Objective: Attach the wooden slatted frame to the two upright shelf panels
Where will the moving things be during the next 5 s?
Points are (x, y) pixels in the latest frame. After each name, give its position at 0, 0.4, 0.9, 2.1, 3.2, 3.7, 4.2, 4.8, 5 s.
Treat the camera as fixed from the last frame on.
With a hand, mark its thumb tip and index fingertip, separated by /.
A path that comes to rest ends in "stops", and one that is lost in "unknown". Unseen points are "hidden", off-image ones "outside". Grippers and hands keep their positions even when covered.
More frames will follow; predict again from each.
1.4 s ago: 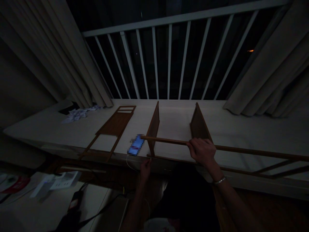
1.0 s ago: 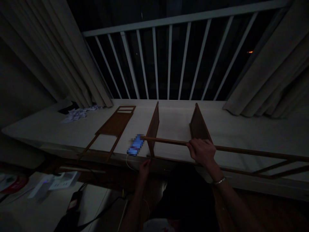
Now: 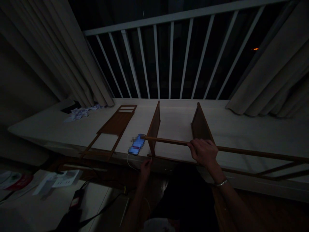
left hand: (152, 161)/(152, 161) (152, 161)/(152, 160) (152, 161)/(152, 160) (151, 160)/(151, 160) (152, 161)/(152, 160) (151, 159)/(151, 158) (151, 160)/(151, 158) (158, 163)/(158, 162) (168, 163)/(168, 161)
right hand: (190, 145)/(193, 146) (190, 145)/(193, 146) (190, 145)/(193, 146) (190, 145)/(193, 146) (191, 145)/(193, 146) (191, 145)/(193, 146) (190, 145)/(193, 146) (193, 146)/(192, 143) (197, 152)/(199, 140)

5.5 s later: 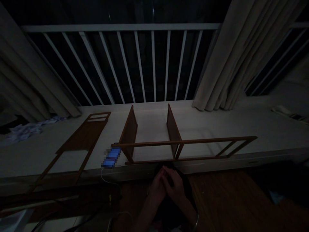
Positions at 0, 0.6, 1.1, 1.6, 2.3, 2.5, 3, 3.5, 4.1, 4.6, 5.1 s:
small metal hex key: hidden (181, 157) (177, 150) (177, 149) (177, 148) (177, 148) (180, 146) stops
left hand: (164, 170)/(165, 169) (181, 160)/(184, 156) (180, 146)/(184, 139) (180, 144)/(184, 139) stops
right hand: (166, 177)/(163, 169) (192, 153)/(187, 156) (189, 145)/(185, 148) (189, 145)/(185, 147) (187, 143)/(183, 146) (186, 143)/(182, 146) (187, 144)/(185, 147) (187, 142)/(184, 146) (184, 142)/(182, 146) stops

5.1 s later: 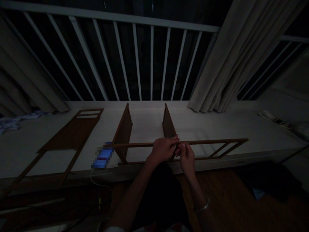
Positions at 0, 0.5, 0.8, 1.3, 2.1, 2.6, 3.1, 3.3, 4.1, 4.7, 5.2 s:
small metal hex key: (177, 148) (177, 147) (177, 147) (177, 147) (178, 146) (177, 149) (178, 149) (177, 149) (180, 148) (185, 150) (186, 164)
right hand: (183, 145)/(180, 148) (183, 145)/(179, 148) (181, 145)/(178, 148) (183, 145)/(179, 148) (184, 145)/(179, 151) (184, 147)/(179, 151) (186, 147)/(179, 151) (185, 148)/(179, 151) (184, 147)/(180, 152) (185, 152)/(181, 158) (190, 165)/(184, 168)

